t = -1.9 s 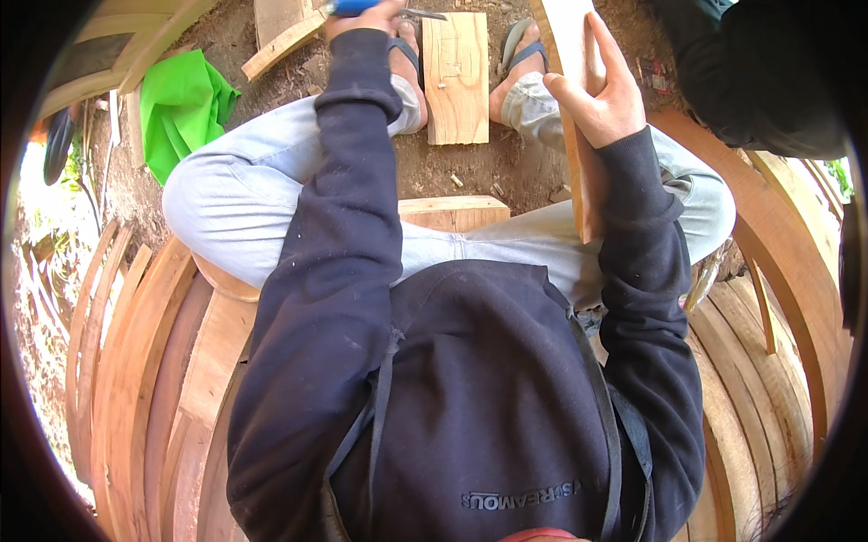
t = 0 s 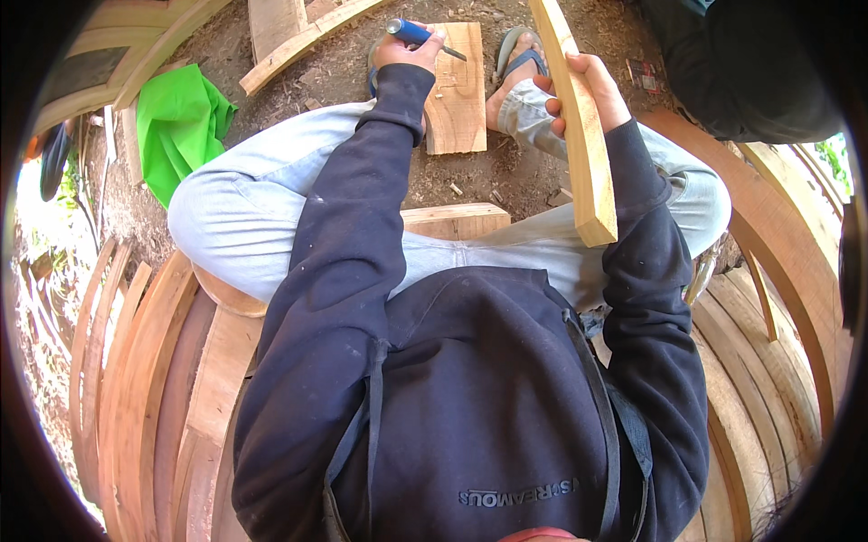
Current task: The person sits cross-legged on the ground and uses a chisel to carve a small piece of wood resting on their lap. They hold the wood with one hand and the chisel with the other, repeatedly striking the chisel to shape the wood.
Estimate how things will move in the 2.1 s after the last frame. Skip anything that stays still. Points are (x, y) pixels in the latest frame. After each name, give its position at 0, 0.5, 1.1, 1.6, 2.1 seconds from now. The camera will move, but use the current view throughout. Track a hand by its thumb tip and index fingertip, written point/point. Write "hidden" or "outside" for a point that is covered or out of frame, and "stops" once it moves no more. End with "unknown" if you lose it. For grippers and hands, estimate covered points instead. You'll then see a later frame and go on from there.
long curved wooden plank: (579, 111) (578, 113) (575, 117) (537, 86) (565, 82)
left hand: (437, 35)/(421, 28) (437, 38)/(421, 30) (447, 38)/(429, 29) (494, 42)/(481, 29) (425, 31)/(411, 24)
right hand: (568, 52)/(542, 71) (566, 51)/(539, 74) (558, 57)/(536, 76) (534, 116)/(543, 50) (545, 98)/(565, 20)

